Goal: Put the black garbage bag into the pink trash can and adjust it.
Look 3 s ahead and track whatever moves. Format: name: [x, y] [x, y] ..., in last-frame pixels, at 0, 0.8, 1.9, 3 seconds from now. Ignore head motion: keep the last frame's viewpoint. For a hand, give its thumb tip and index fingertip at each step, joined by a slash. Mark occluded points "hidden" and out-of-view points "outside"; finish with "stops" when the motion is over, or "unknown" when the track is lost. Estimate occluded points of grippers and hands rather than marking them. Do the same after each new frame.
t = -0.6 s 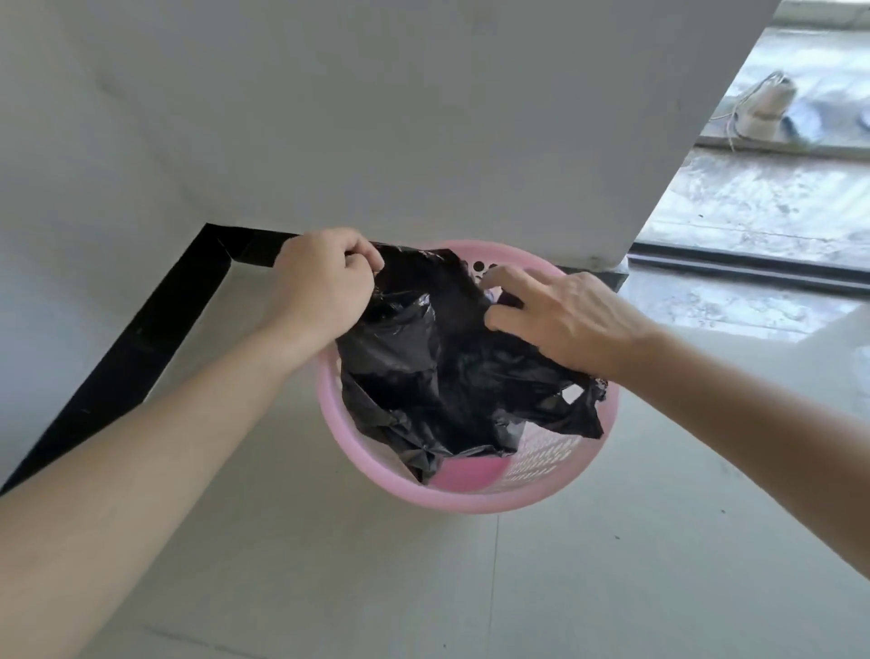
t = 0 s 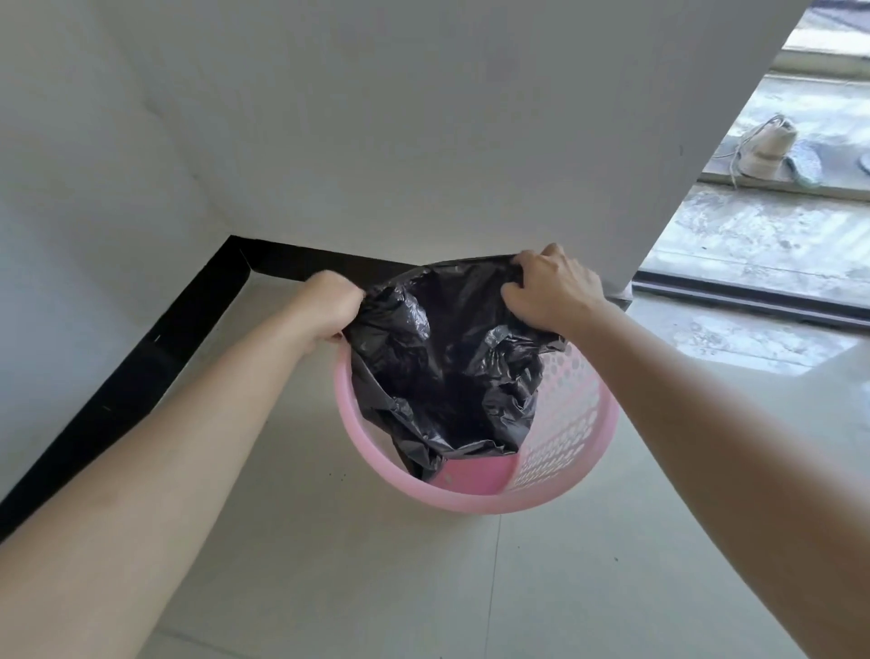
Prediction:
black garbage bag: [446, 360] [473, 326] [491, 337] [506, 361]
left hand: [351, 303]/[379, 305] [375, 300]/[366, 295] [386, 350]/[398, 341] [458, 447]/[438, 427]
right hand: [513, 282]/[518, 266] [593, 296]/[584, 302] [552, 370]/[538, 360] [652, 386]/[642, 391]

